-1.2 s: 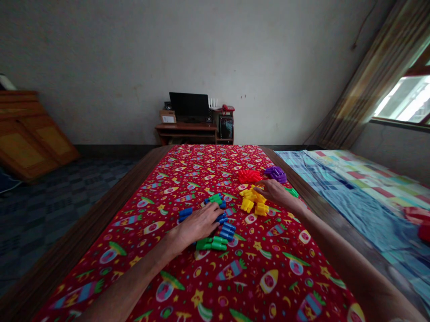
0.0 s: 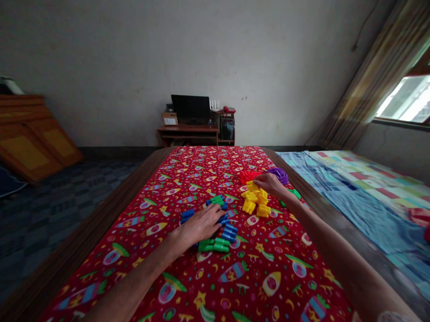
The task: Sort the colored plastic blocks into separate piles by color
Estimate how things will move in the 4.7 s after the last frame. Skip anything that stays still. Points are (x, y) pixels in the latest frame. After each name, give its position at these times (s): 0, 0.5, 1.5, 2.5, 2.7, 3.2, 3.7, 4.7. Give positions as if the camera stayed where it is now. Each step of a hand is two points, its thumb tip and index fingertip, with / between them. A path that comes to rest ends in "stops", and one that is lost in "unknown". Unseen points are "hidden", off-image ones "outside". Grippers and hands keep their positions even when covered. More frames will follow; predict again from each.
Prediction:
right hand: (254, 181)/(255, 187) (262, 187)/(265, 195) (267, 189)/(268, 197) (276, 199)/(271, 192) (269, 205)/(264, 194) (259, 191)/(259, 191) (270, 193)/(268, 195) (270, 198)/(264, 195)

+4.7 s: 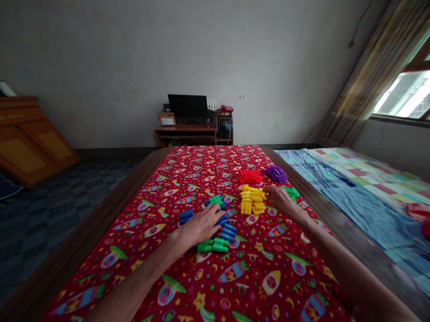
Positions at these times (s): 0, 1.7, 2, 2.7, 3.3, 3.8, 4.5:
green plastic block: (216, 200) (296, 192) (294, 192) (294, 192) (294, 192) hidden hidden
green plastic block: hidden (214, 207) (214, 207) (218, 205) (223, 204) (286, 191) hidden
green plastic block: (206, 242) (206, 242) (206, 242) (206, 242) (206, 242) (218, 226) (235, 202)
right hand: (269, 197)/(263, 194) (294, 196)/(298, 200) (294, 198)/(299, 206) (223, 221)/(217, 209) (220, 208)/(218, 203) (288, 192)/(286, 189) (237, 204)/(230, 203)

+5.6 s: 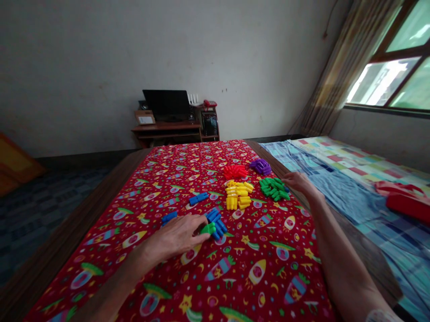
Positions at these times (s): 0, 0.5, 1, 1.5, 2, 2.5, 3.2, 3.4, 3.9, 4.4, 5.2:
green plastic block: (208, 230) (216, 209) (265, 180) (267, 183) (267, 183) hidden hidden hidden hidden hidden hidden
green plastic block: hidden hidden hidden hidden hidden hidden (209, 210) (212, 209) (244, 192) (277, 187) hidden
blue plastic block: hidden (287, 189) (287, 189) (287, 188) (287, 188) (276, 185) (239, 212) (235, 230) (237, 230) (237, 230) (232, 232)
left hand: (209, 235)/(207, 230) (217, 212)/(216, 207) (209, 204)/(212, 206) (210, 207)/(215, 210) (212, 209)/(216, 213) (214, 210)/(219, 203) (213, 209)/(211, 217) (212, 209)/(212, 215) (221, 215)/(223, 212) (199, 203)/(204, 200) (175, 197)/(183, 194)
right hand: (281, 180)/(281, 184) (234, 197)/(227, 192) (261, 176)/(261, 178) (283, 180)/(281, 182) (285, 193)/(288, 190) (275, 190)/(277, 186) (244, 214)/(242, 213) (241, 234)/(239, 231) (245, 196)/(243, 194) (277, 184)/(281, 190) (234, 242)/(229, 231)

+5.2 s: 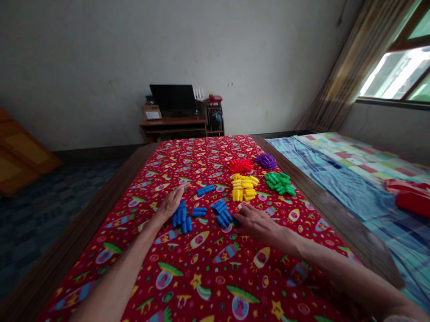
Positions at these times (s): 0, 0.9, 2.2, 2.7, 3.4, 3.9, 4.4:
blue plastic block: (238, 221) (282, 212) (282, 212) (282, 212) hidden hidden hidden
blue plastic block: (224, 218) (220, 222) (280, 216) (280, 216) hidden hidden hidden
blue plastic block: (219, 207) (219, 207) (215, 207) (239, 207) (273, 207) stops
left hand: (184, 188)/(191, 185) (188, 191)/(193, 194) stops
right hand: (240, 230)/(235, 220) (222, 228)/(218, 220) (218, 217)/(212, 216) (247, 214)/(232, 209) (269, 223)/(263, 206) (269, 218)/(262, 207) (204, 195)/(198, 193)

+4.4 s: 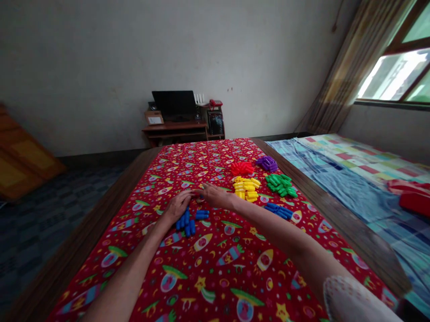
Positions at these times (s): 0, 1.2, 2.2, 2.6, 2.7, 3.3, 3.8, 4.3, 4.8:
blue plastic block: (202, 215) (202, 215) (206, 217) (229, 212) (235, 211) (275, 202) hidden hidden hidden
blue plastic block: (185, 210) (185, 210) (185, 210) (185, 210) (185, 210) (186, 208) (227, 211) (269, 197) (267, 198)
left hand: (191, 196)/(196, 198) (244, 225)/(244, 221) (201, 221)/(211, 213) (238, 220)/(235, 210) (239, 221)/(237, 213) (188, 212)/(191, 203) (230, 215)/(227, 199) (195, 217)/(198, 205) (198, 223)/(204, 217)
right hand: (206, 198)/(200, 196) (276, 200)/(270, 200) (265, 210)/(268, 212) (238, 225)/(227, 216) (239, 222)/(230, 218) (269, 200)/(266, 203) (238, 226)/(227, 208) (266, 202)/(265, 196) (261, 204)/(256, 205)

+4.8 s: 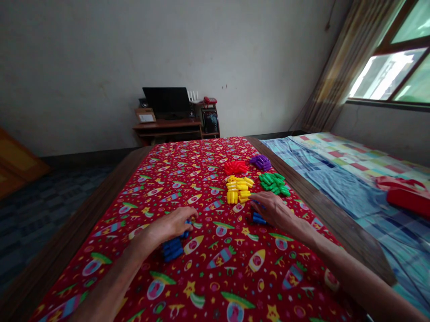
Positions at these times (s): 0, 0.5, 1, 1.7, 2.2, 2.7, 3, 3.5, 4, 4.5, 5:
blue plastic block: (187, 227) (234, 220) (262, 206) hidden hidden hidden hidden hidden hidden hidden hidden
blue plastic block: (172, 250) (173, 251) (173, 253) (240, 225) (272, 212) (248, 204) (245, 204) (270, 200) stops
left hand: (189, 225)/(196, 219) (225, 223)/(225, 214) (180, 240)/(185, 221) (228, 234)/(227, 219) (219, 232)/(226, 233) (220, 233)/(226, 234) (220, 233)/(227, 235) (220, 234)/(226, 235) (220, 234)/(226, 234) (192, 213)/(199, 213) (183, 208)/(187, 209)
right hand: (253, 204)/(248, 205) (233, 226)/(229, 221) (268, 200)/(268, 206) (239, 229)/(234, 223) (275, 206)/(274, 209) (245, 205)/(250, 204) (247, 208)/(244, 208) (272, 195)/(271, 202) (278, 198)/(277, 203) (197, 235)/(202, 239) (183, 218)/(187, 217)

